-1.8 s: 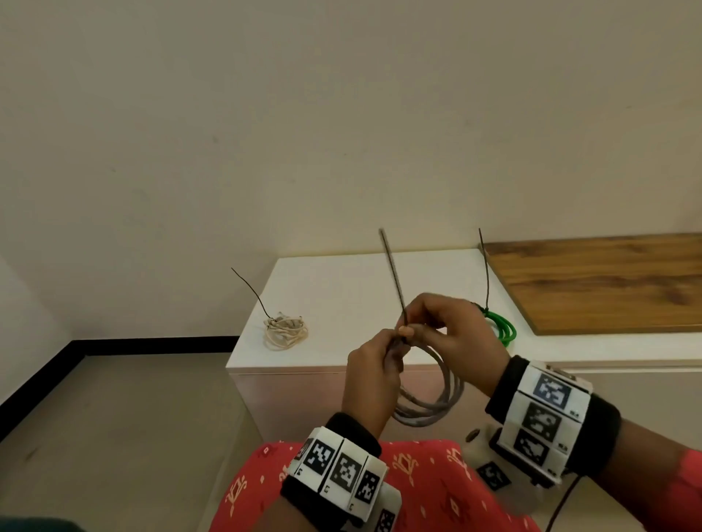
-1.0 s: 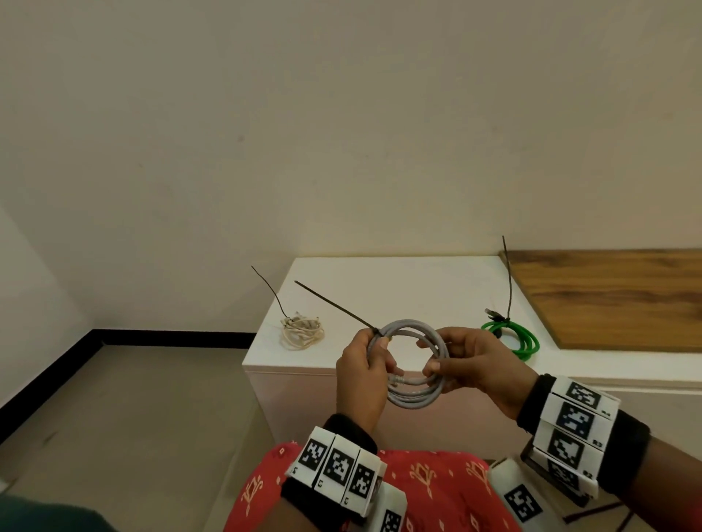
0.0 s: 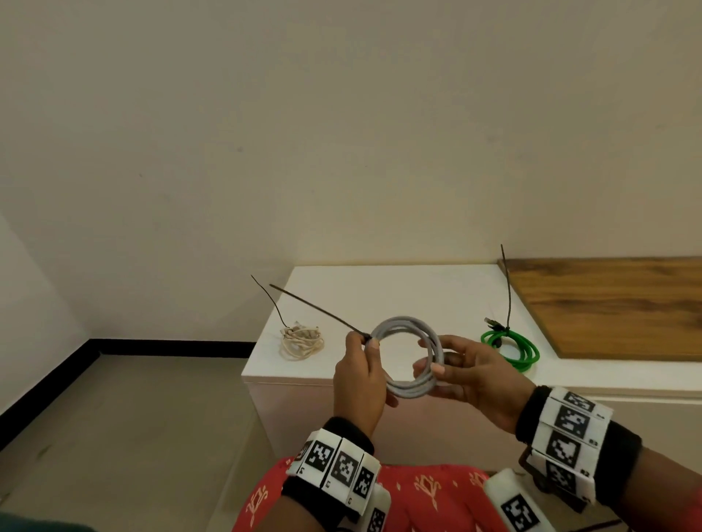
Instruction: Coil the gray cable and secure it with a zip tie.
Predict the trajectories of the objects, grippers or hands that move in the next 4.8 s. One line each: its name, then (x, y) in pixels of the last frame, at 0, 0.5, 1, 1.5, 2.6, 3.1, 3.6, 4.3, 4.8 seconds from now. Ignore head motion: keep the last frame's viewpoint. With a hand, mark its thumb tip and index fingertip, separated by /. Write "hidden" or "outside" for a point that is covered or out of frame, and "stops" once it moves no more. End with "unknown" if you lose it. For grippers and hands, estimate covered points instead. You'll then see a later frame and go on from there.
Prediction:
gray coiled cable with zip tie: (405, 356) (422, 352) (413, 348) (415, 349) (428, 353) (451, 410) (459, 413) (437, 392) (407, 373)
left hand: (374, 334)/(379, 342) (416, 378)/(400, 336) (410, 372)/(390, 332) (416, 378)/(399, 341) (391, 345)/(411, 349) (428, 354)/(437, 359) (458, 368)/(451, 369) (425, 346)/(427, 354) (389, 336)/(394, 338)
right hand: (426, 368)/(417, 344) (438, 361)/(439, 342) (442, 342)/(428, 341) (444, 347)/(430, 347) (452, 337)/(447, 330) (427, 345)/(416, 351) (451, 329)/(451, 337) (422, 336)/(429, 342) (431, 368)/(424, 368)

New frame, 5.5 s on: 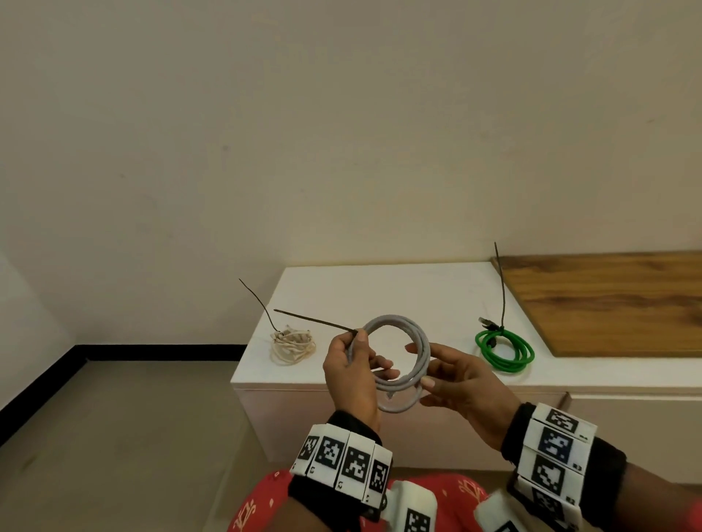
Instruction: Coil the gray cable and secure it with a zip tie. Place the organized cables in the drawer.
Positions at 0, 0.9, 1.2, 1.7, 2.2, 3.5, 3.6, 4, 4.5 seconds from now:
gray coiled cable with zip tie: (393, 358) (402, 339) (405, 345) stops
white drawer: (404, 434) (404, 434) (404, 434) (404, 434) (404, 434) (401, 447) (401, 454) (393, 447) (393, 447)
left hand: (359, 330)/(368, 332) (371, 347)/(373, 332) (381, 343)/(377, 335) (341, 352)/(345, 352) (265, 393)/(227, 382) (302, 457)/(283, 461) (303, 460)/(281, 472) (288, 383)/(280, 390) (290, 326)/(269, 340)
right hand: (417, 382)/(403, 348) (422, 339)/(421, 334) (424, 347)/(427, 346) (399, 366)/(398, 365) (376, 422)/(366, 407) (446, 451)/(459, 464) (450, 464)/(463, 476) (434, 400)/(439, 404) (408, 331)/(421, 329)

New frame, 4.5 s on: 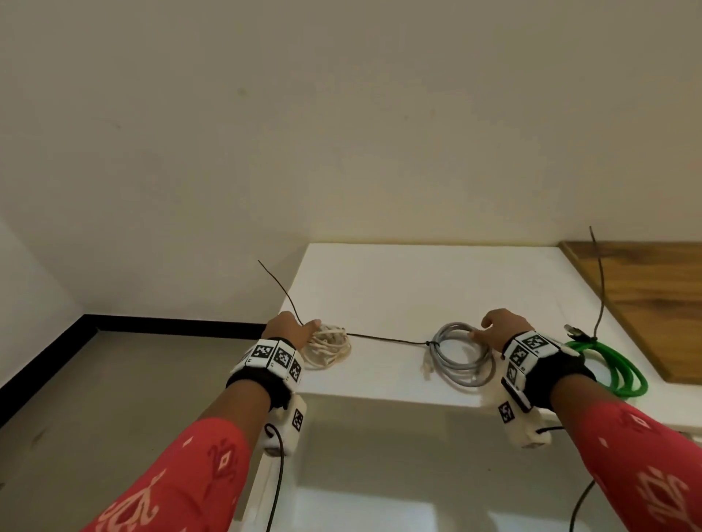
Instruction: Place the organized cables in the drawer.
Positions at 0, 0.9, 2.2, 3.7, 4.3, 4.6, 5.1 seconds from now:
gray coiled cable with zip tie: (461, 354) (430, 479) (411, 489) stops
white cable bundle with zip tie: (326, 346) (337, 479) (348, 497) hidden hidden hidden hidden
green coiled cable with zip tie: (607, 367) (607, 367) (607, 367) (599, 362) (559, 444) (517, 509) (482, 492)
left hand: (319, 320)/(293, 335) (343, 463)/(348, 444) (341, 461)/(345, 433) (451, 391)/(444, 376) (451, 450)/(436, 431) (438, 444)/(419, 421) (443, 444)/(427, 424)
right hand: (467, 334)/(482, 331) (414, 442)/(412, 432) (422, 460)/(421, 446) (590, 346)/(613, 352) (538, 413)/(541, 399) (493, 474)/(477, 453) (481, 477)/(472, 454)

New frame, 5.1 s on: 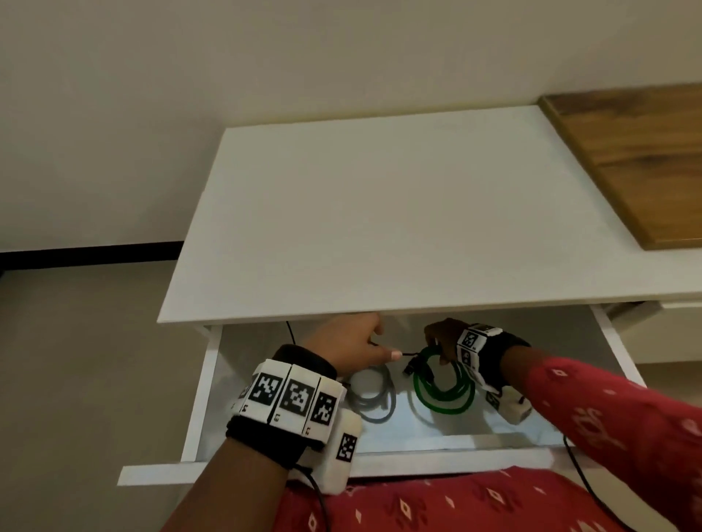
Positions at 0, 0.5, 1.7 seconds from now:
white drawer: (411, 406) (411, 406) (432, 388)
left hand: (401, 348)/(384, 328) (408, 343)/(390, 326) (264, 426)/(270, 389)
right hand: (442, 364)/(434, 343) (439, 350)/(434, 333) (492, 431)/(475, 370)

